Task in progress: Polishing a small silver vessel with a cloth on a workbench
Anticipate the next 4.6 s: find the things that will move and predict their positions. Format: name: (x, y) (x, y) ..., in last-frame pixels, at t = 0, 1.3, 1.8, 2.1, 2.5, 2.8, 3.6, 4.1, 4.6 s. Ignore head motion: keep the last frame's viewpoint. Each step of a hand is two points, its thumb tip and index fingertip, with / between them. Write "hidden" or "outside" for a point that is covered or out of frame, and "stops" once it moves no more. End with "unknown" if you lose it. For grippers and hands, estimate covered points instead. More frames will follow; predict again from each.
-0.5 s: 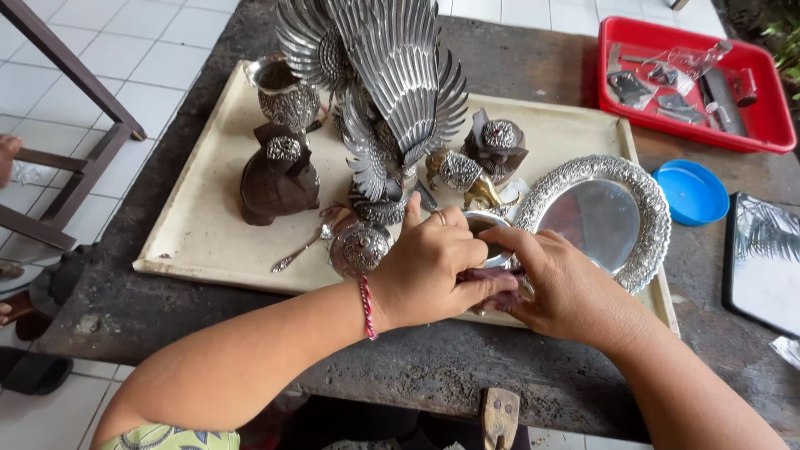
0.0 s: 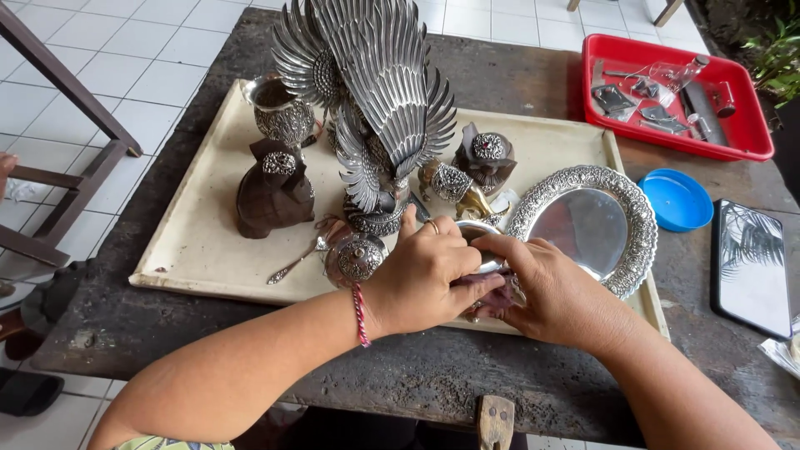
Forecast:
maroon polishing cloth: (491, 294) (484, 297) (481, 296) (488, 294) (487, 293) (468, 296) (456, 303) (449, 299) (460, 296)
left hand: (500, 286)/(458, 286) (496, 295)/(457, 282) (491, 294)/(457, 284) (495, 281)/(463, 278) (495, 283)/(461, 279) (479, 305)/(454, 283) (459, 308)/(457, 282) (458, 307)/(469, 272) (481, 291)/(484, 260)

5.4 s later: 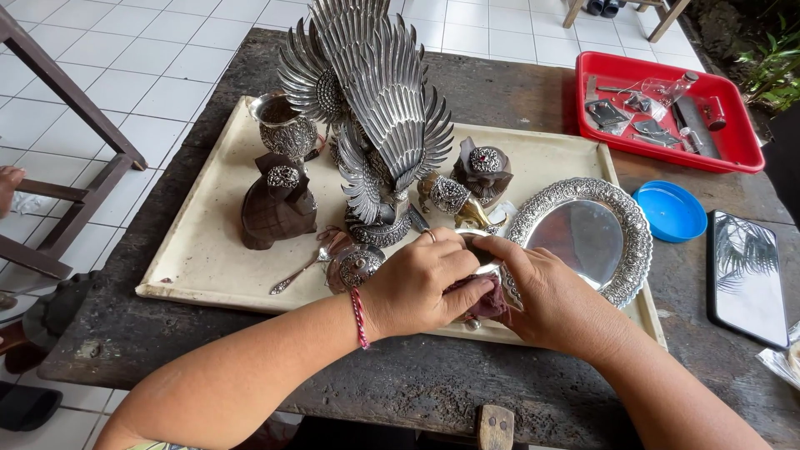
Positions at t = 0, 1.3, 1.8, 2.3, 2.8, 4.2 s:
maroon polishing cloth: (485, 299) (470, 294) (464, 301) (457, 299) (452, 304) (474, 300)
left hand: (490, 280)/(470, 278) (481, 277)/(479, 271) (478, 303)/(484, 274) (471, 310)/(478, 274) (467, 315)/(473, 278) (475, 306)/(472, 287)
right hand: (483, 309)/(477, 243) (478, 312)/(479, 240) (479, 316)/(477, 243) (480, 315)/(476, 241) (479, 314)/(478, 242) (468, 325)/(476, 260)

